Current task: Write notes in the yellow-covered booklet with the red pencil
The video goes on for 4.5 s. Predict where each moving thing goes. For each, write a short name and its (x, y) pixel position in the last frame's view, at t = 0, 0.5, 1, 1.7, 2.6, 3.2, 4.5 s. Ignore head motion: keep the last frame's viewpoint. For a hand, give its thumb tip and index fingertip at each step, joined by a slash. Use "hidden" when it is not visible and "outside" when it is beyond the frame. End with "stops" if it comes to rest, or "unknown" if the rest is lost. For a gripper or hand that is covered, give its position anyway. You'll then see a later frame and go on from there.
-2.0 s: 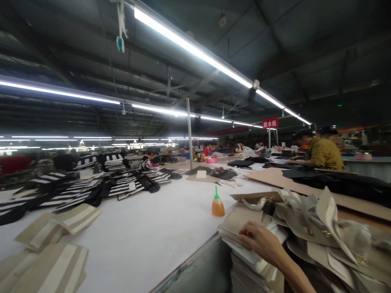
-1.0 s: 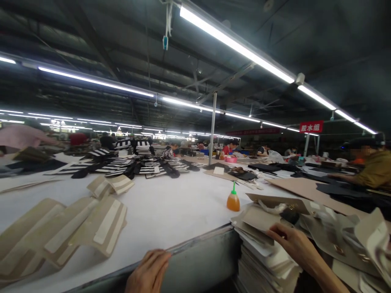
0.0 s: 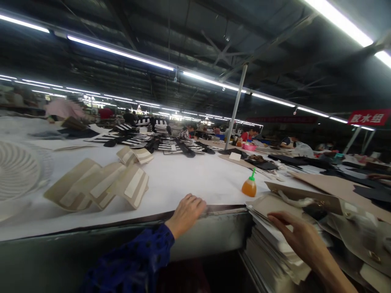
left hand: (199, 207)/(204, 207) (199, 204)/(199, 205) (198, 203)/(199, 200) (197, 204)/(200, 200) (198, 204)/(200, 199) (199, 205)/(200, 200) (197, 208)/(202, 205)
right hand: (268, 218)/(267, 218) (235, 214)/(235, 207) (228, 210)/(230, 205) (228, 208)/(230, 203) (222, 206)/(225, 207) (230, 205)/(231, 205) (229, 213)/(234, 213)

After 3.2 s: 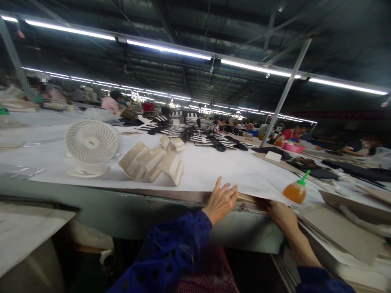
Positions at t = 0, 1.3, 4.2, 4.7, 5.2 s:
yellow-covered booklet: hidden (252, 217) (266, 237) (271, 239) (309, 249)
left hand: (236, 197)/(237, 193) (233, 200)/(238, 198) (236, 256)/(237, 213) (255, 214)/(264, 214) (279, 213)/(298, 187)
right hand: (269, 206)/(269, 206) (270, 214)/(275, 216) unknown

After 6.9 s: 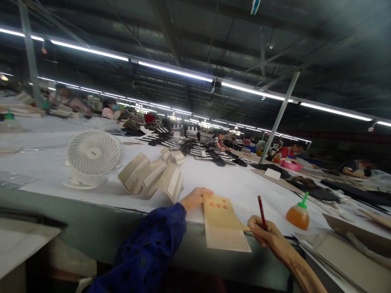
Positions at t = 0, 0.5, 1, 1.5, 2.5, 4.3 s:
yellow-covered booklet: (224, 224) (226, 217) (227, 219) (227, 218) (219, 212) hidden
red pencil: (263, 216) (268, 191) (263, 194) (261, 196) (254, 185) (242, 213)
left hand: (210, 201)/(214, 193) (216, 216)/(220, 196) (210, 219)/(220, 195) (208, 208)/(217, 193) (212, 197)/(211, 196) unknown
right hand: (249, 220)/(254, 230) (253, 192)/(261, 202) (252, 190)/(256, 199) (250, 193)/(253, 200) (241, 185)/(246, 195) (224, 195)/(220, 203)

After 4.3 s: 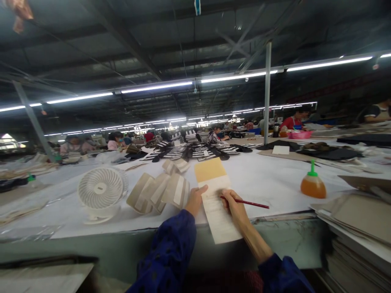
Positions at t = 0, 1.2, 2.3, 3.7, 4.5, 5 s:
yellow-covered booklet: hidden (218, 204) hidden hidden (220, 212) (220, 211)
red pencil: (246, 203) (241, 197) (243, 189) (228, 200) stops
right hand: (224, 190)/(223, 199) (222, 190)/(223, 204) (221, 187)/(220, 187) (212, 207)/(216, 209) stops

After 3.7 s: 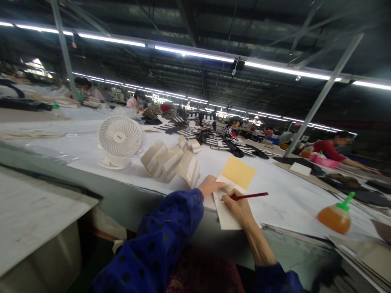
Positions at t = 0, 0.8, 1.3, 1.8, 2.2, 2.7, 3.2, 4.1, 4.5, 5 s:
red pencil: (246, 197) (245, 196) (244, 197) (246, 197) (243, 196) (248, 197) (245, 196) (256, 201) (263, 203) (263, 203)

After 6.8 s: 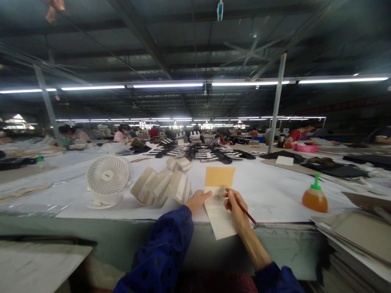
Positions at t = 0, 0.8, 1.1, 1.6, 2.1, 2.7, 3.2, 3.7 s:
yellow-covered booklet: (219, 208) (219, 207) (220, 207) (220, 208) (223, 210) (226, 212) (228, 217) (228, 224)
red pencil: (241, 208) (241, 207) (241, 207) (244, 206) (271, 211) (290, 249) (288, 253) (293, 266)
right hand: (230, 192)/(226, 190) (231, 191)/(227, 190) (231, 191)/(227, 190) (233, 191)/(230, 189) (256, 192)/(252, 191) (280, 238)/(272, 222) (278, 239)/(272, 230) (281, 252)/(276, 239)

